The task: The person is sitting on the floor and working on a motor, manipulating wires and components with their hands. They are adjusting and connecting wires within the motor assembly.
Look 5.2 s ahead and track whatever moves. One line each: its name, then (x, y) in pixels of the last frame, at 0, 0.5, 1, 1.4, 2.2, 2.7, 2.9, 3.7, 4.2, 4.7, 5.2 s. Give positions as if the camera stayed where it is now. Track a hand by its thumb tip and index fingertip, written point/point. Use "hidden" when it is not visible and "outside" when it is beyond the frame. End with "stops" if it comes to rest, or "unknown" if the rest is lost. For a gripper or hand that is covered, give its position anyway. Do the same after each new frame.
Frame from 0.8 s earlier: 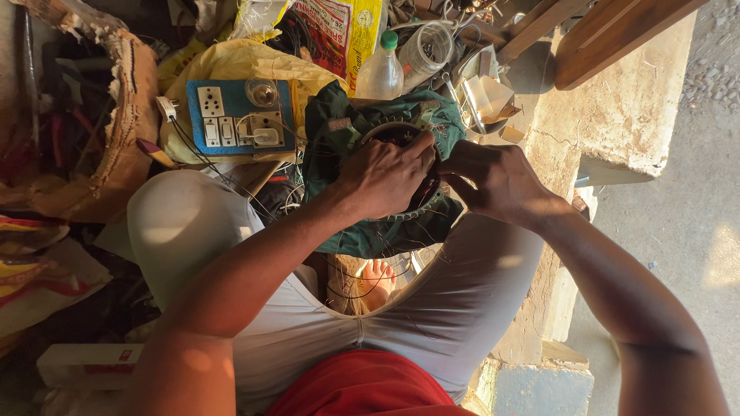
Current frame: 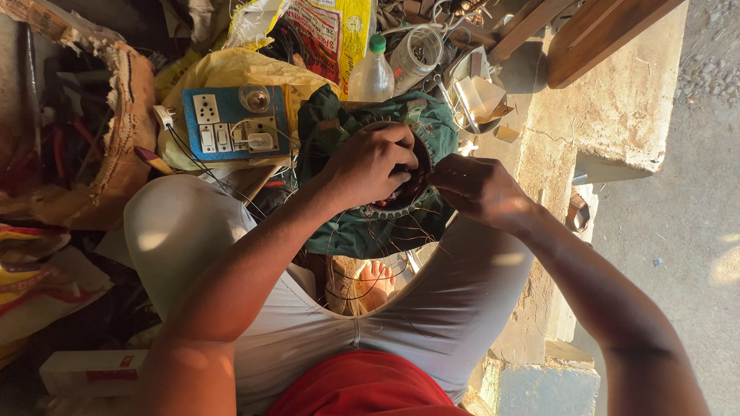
thin copper winding wire: (423, 176) (426, 169) (423, 169) (420, 166) (422, 160) (419, 161) (417, 155) (409, 154) (412, 143) (405, 139) (407, 137)
left hand: (409, 176)/(413, 168) (411, 167)/(407, 164) (413, 170)/(412, 164) (397, 165)/(398, 163) (416, 137)/(410, 134) (422, 131)/(417, 127) (419, 135)/(415, 131) (416, 108)/(410, 102) (407, 114)/(405, 111) (405, 121)/(399, 120) (406, 115)/(401, 117)
right hand: (440, 190)/(427, 181) (435, 181)/(432, 173) (435, 183)/(427, 173) (426, 182)/(423, 173) (432, 184)/(430, 170) (414, 187)/(420, 178) (415, 179)/(419, 179) (417, 186)/(417, 178) (428, 185)/(434, 172) (445, 207)/(463, 191) (488, 208)/(488, 188)

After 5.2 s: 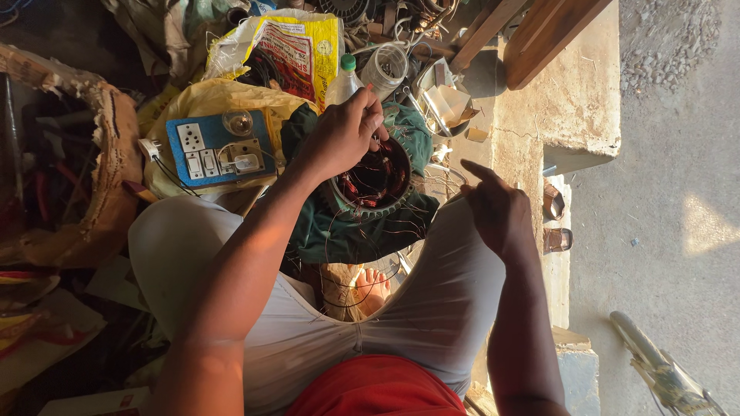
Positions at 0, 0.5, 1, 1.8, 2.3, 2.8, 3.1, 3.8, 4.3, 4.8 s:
thin copper winding wire: (383, 134) (385, 134) (387, 131) (386, 141) (394, 140) (387, 147) (387, 154) (391, 146) (402, 148) (399, 157)
left hand: (379, 114)/(375, 117) (383, 113)/(381, 116) (389, 114)/(387, 117) (390, 119)/(389, 125) (399, 117)/(395, 119) (401, 98)/(398, 103) (390, 99)/(385, 99) (396, 97)/(394, 97) (417, 120)/(414, 117) (383, 170)/(375, 156)
right hand: (465, 191)/(462, 173) (525, 169)/(533, 165) (435, 186)/(446, 166) (306, 250)/(294, 216) (442, 212)/(438, 188) (391, 164)/(389, 155) (395, 177)/(390, 167) (398, 180)/(397, 183) (399, 155)/(399, 155) (408, 150)/(407, 153)

